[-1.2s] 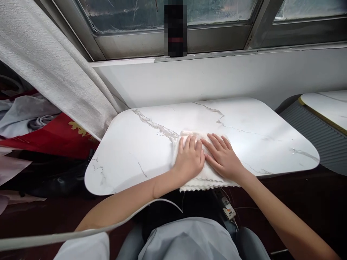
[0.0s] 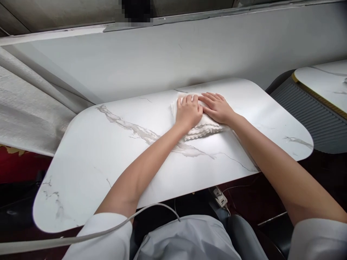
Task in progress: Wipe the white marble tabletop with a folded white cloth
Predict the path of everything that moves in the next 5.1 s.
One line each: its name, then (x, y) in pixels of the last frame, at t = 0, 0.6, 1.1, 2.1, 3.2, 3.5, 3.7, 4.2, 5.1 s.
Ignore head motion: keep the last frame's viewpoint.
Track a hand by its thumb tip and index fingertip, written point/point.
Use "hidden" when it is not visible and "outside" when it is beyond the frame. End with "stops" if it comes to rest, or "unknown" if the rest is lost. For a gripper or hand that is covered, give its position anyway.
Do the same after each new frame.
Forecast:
folded white cloth: (202, 116) (213, 101) (226, 108) (271, 153) (252, 115) (245, 105) (240, 100) (234, 92) (255, 107)
left hand: (198, 104)/(198, 99) (211, 91)/(212, 86) (224, 98)/(223, 92) (274, 142)/(263, 128) (251, 102)/(252, 94) (244, 94)/(245, 87) (238, 88)/(240, 83) (232, 80)/(232, 77) (255, 96)/(250, 91)
right hand: (201, 106)/(196, 99) (217, 88)/(210, 85) (232, 96)/(223, 89) (279, 138)/(262, 125) (258, 101)/(247, 94) (249, 91)/(240, 87) (243, 86)/(236, 83) (238, 79)/(231, 75) (259, 95)/(253, 88)

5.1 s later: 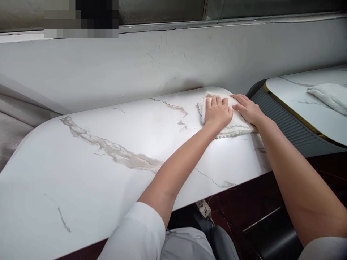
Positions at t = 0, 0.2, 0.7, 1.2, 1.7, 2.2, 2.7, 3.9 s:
folded white cloth: (230, 116) (240, 131) (244, 157) (219, 155) (210, 125) (202, 108) (194, 105) (198, 142)
left hand: (228, 107)/(224, 101) (238, 120)/(232, 113) (245, 148)/(238, 136) (218, 143)/(216, 133) (203, 113)/(203, 108) (195, 97)/(197, 93) (186, 94)/(189, 92) (194, 133)/(190, 123)
right hand: (233, 106)/(228, 98) (243, 117)/(238, 109) (249, 143)/(245, 128) (222, 139)/(222, 127) (210, 110)/(205, 105) (201, 92)/(199, 92) (191, 88)/(192, 88) (196, 128)/(194, 118)

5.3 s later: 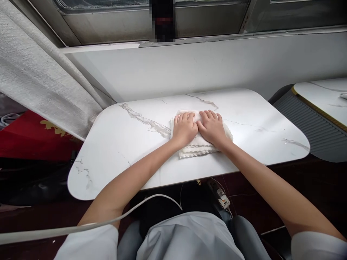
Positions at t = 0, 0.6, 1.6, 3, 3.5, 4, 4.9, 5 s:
folded white cloth: (200, 134) (189, 111) (173, 107) (163, 170) (146, 158) (139, 129) (131, 114) (130, 114)
left hand: (192, 122)/(195, 116) (182, 101)/(185, 100) (164, 98)/(168, 96) (157, 158)/(160, 145) (137, 146)/(143, 136) (131, 120)/(136, 114) (123, 106)/(129, 101) (123, 105)/(128, 101)
right hand: (199, 121)/(198, 115) (189, 101)/(188, 98) (171, 97)/(171, 95) (162, 156)/(160, 141) (142, 146)/(141, 135) (137, 119)/(136, 116) (129, 104)/(129, 102) (128, 104)/(128, 102)

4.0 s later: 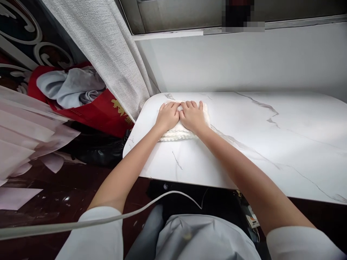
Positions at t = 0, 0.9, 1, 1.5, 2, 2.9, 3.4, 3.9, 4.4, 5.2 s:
folded white cloth: (182, 121) (173, 105) (172, 105) (171, 105) (164, 123) (152, 161) (154, 146) (169, 114) (177, 104) (185, 104)
left hand: (177, 111)/(181, 106) (169, 96)/(174, 92) (169, 95)/(173, 91) (168, 96)/(172, 93) (159, 114)/(163, 108) (143, 150)/(149, 138) (149, 133)/(153, 124) (166, 105)/(170, 100) (174, 94)/(178, 91) (181, 95)/(185, 92)
right hand: (183, 110)/(180, 107) (175, 95)/(174, 93) (174, 94)/(173, 92) (172, 97)/(171, 93) (162, 115)/(163, 108) (146, 152)/(149, 136) (152, 135)/(153, 126) (169, 105)/(169, 101) (178, 94)/(178, 91) (186, 96)/(185, 92)

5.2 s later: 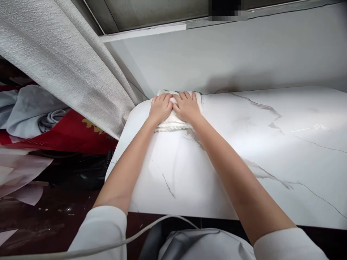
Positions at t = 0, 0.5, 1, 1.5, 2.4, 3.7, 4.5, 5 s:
folded white cloth: (175, 111) (181, 127) (185, 162) (195, 195) (210, 141) (222, 111) (242, 151) (283, 200)
left hand: (169, 101)/(174, 97) (174, 118)/(178, 110) (178, 151)/(183, 138) (187, 181)/(192, 159) (205, 127)/(207, 118) (219, 100)/(219, 95) (242, 139)/(239, 126) (289, 188)/(276, 161)
right hand: (175, 103)/(174, 97) (181, 119)/(178, 110) (184, 153)/(182, 138) (193, 183)/(188, 160) (211, 129)/(204, 119) (225, 102)/(219, 95) (245, 139)/(238, 125) (290, 185)/(274, 159)

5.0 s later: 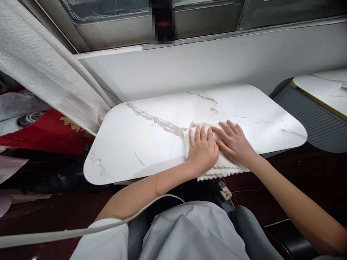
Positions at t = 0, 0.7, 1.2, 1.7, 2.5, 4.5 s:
folded white cloth: (216, 152) (224, 133) (211, 110) (212, 102) (217, 98) (264, 139)
left hand: (215, 142)/(210, 129) (224, 124)/(222, 114) (211, 103)/(211, 97) (210, 94)/(211, 90) (216, 88)/(217, 86) (267, 130)/(261, 119)
right hand: (216, 140)/(210, 128) (225, 121)/(220, 114) (213, 101)/(209, 97) (213, 93)/(209, 90) (219, 87)/(216, 85) (265, 127)/(258, 117)

